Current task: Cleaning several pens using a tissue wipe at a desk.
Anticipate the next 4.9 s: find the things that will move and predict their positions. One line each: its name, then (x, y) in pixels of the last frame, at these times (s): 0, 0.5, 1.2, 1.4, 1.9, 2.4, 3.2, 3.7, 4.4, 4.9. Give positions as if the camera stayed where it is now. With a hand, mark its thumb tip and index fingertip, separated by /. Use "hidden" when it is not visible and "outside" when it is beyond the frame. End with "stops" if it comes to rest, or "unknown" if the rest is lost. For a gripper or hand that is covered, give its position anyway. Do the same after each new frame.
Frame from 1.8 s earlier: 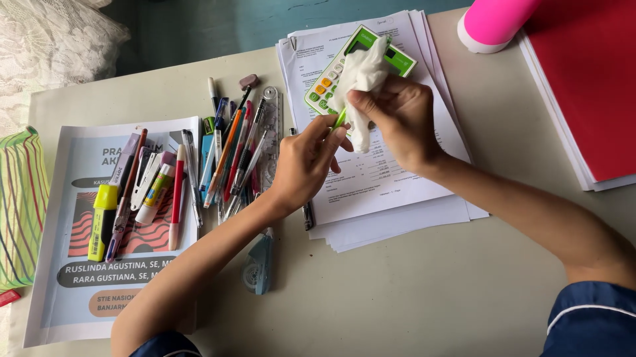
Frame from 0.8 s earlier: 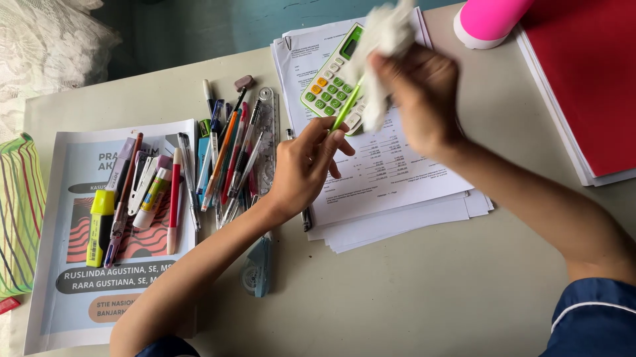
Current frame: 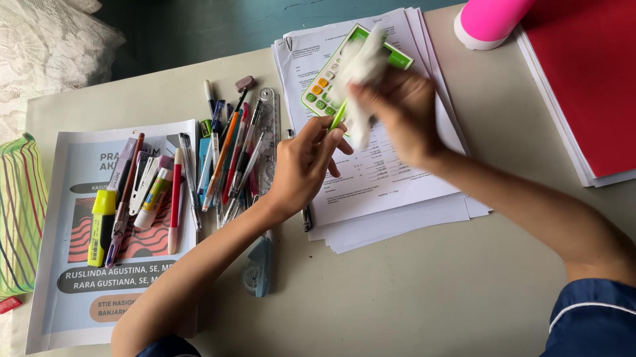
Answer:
green pen: (354, 87) (361, 84) (298, 73) (279, 98) (257, 94) (253, 96) (329, 138) (327, 138) (359, 80) (367, 74)
white tissue wipe: (362, 74) (380, 57) (318, 130) (315, 141) (320, 132) (358, 60) (345, 89) (344, 90) (384, 46) (399, 36)
left hand: (339, 134)/(341, 130) (341, 137)/(344, 141) (307, 105)/(298, 80) (283, 95)/(285, 80) (259, 91)/(258, 83) (233, 89)/(231, 73) (339, 129)/(309, 118) (337, 131)/(307, 120) (333, 126)/(333, 136) (333, 125)/(334, 134)
right hand: (355, 90)/(354, 87) (363, 80)/(362, 77) (326, 143)/(322, 129) (321, 153)/(320, 137) (326, 139)/(326, 127) (360, 80)/(360, 57) (348, 102)/(349, 79) (345, 107)/(345, 82) (372, 63)/(373, 57) (386, 49)/(384, 47)

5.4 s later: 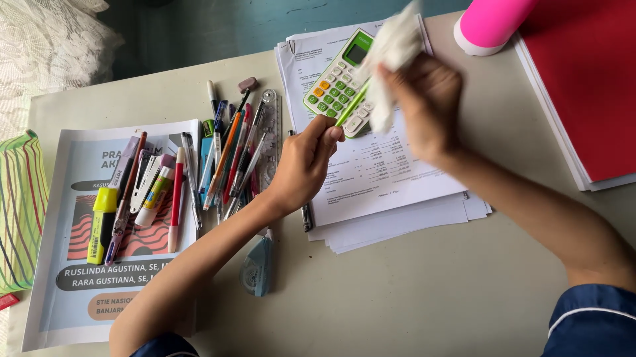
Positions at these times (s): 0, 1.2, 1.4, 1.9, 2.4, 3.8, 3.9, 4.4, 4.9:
green pen: (367, 84) (368, 82) (355, 94) (368, 84) (368, 80) (343, 90) (346, 88) (351, 95) (363, 91)
white tissue wipe: (393, 54) (398, 49) (376, 73) (398, 51) (402, 45) (338, 102) (336, 108) (353, 93) (371, 78)
right hand: (386, 65)/(386, 70) (386, 64)/(386, 59) (369, 84)/(371, 82) (385, 68)/(382, 68) (386, 62)/(386, 61) (351, 113)/(346, 91) (348, 118)/(345, 98) (354, 109)/(356, 98) (361, 102)/(362, 89)

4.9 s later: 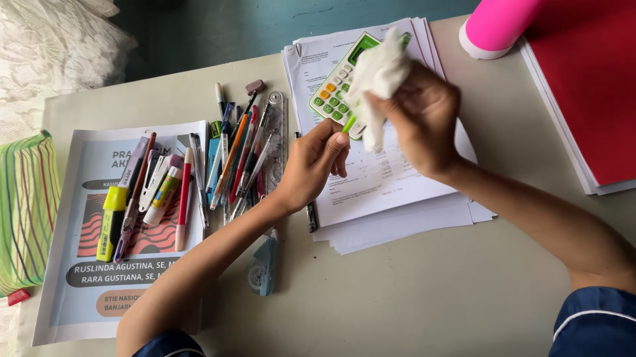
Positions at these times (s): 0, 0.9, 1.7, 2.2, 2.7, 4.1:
green pen: (370, 92) (296, 119) hidden hidden outside hidden
white tissue wipe: (378, 79) (333, 141) (419, 121) (418, 125) (413, 124) (402, 153)
left hand: (343, 135)/(345, 147) (286, 111)/(292, 112) outside unknown
right hand: (368, 103)/(369, 90) (343, 142)/(342, 126) (426, 131)/(422, 124) (423, 133)/(419, 135) (418, 130)/(417, 131) (417, 154)/(413, 134)

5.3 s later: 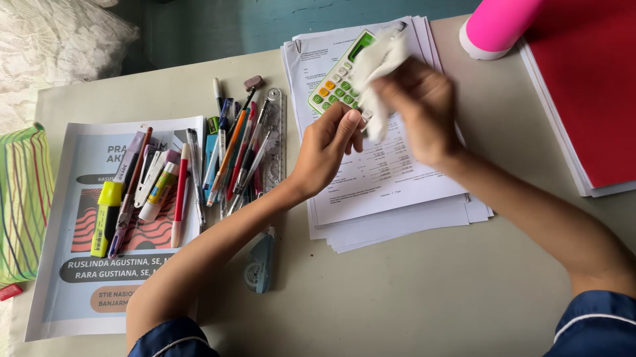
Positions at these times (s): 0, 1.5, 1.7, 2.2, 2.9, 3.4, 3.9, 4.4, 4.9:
black and clear pen: (376, 79) (376, 83) (372, 85) (342, 53) (322, 98) (324, 78) (311, 80) (275, 54) (390, 77)
white tissue wipe: (378, 71) (383, 76) (412, 47) (391, 66) (354, 113) (349, 121) (348, 131) (352, 135) (403, 75)
left hand: (356, 115)/(359, 129) (354, 116)/(350, 104) (352, 113)/(348, 101) (322, 81)/(317, 70) (335, 105)/(328, 93) (333, 87)/(324, 84) (319, 75)/(315, 76) (290, 63)/(305, 72) (368, 126)/(360, 127)
right hand: (382, 81)/(380, 68) (394, 74)/(389, 64) (411, 54)/(407, 44) (396, 75)/(394, 59) (363, 116)/(357, 88) (353, 123)/(352, 101) (349, 132)/(348, 112) (351, 131)/(349, 120) (406, 69)/(405, 51)

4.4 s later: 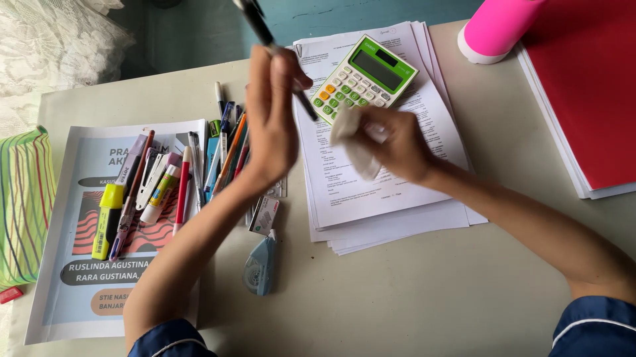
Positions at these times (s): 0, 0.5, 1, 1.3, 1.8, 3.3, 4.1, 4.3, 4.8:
black and clear pen: (277, 57) (390, 80) (391, 78) (379, 82) (390, 81) (389, 67) (382, 64) (402, 61) (403, 60)
white tissue wipe: (353, 137) (403, 78) (420, 59) (392, 88) (409, 69) (386, 91) (369, 106) (397, 78) (400, 78)
left hand: (291, 65)/(306, 74) (368, 127)/(360, 128) (363, 121)/(353, 133) (359, 120)/(355, 139) (364, 125)/(355, 133) (363, 138)/(360, 129) (358, 134)/(349, 132) (367, 136)/(360, 136) (361, 138)/(356, 139)
right hand: (351, 133)/(350, 122) (406, 71)/(405, 54) (412, 63)/(415, 46) (391, 86)/(393, 75) (410, 66)/(409, 53) (385, 93)/(385, 77) (364, 113)/(366, 92) (390, 83)/(390, 67) (391, 87)/(390, 77)

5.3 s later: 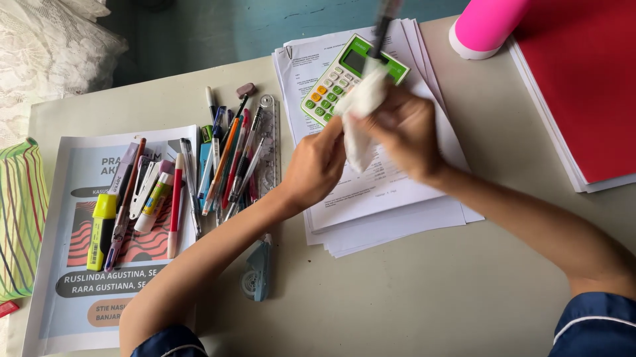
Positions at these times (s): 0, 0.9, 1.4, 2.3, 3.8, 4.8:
black and clear pen: (374, 60) (323, 154) (347, 70) (374, 95) (371, 87) (354, 74)
white tissue wipe: (361, 107) (359, 102) (427, 34) (383, 82) (371, 97) (358, 58)
left hand: (348, 140)/(348, 135) (327, 111)/(339, 130) (341, 123)/(334, 135) (353, 147)/(342, 132) (350, 142)/(343, 129) (332, 123)/(337, 143)
right hand: (359, 112)/(359, 95) (365, 104)/(351, 98) (426, 30)/(424, 20) (380, 84)/(374, 73) (375, 88)/(371, 82) (357, 53)/(350, 55)

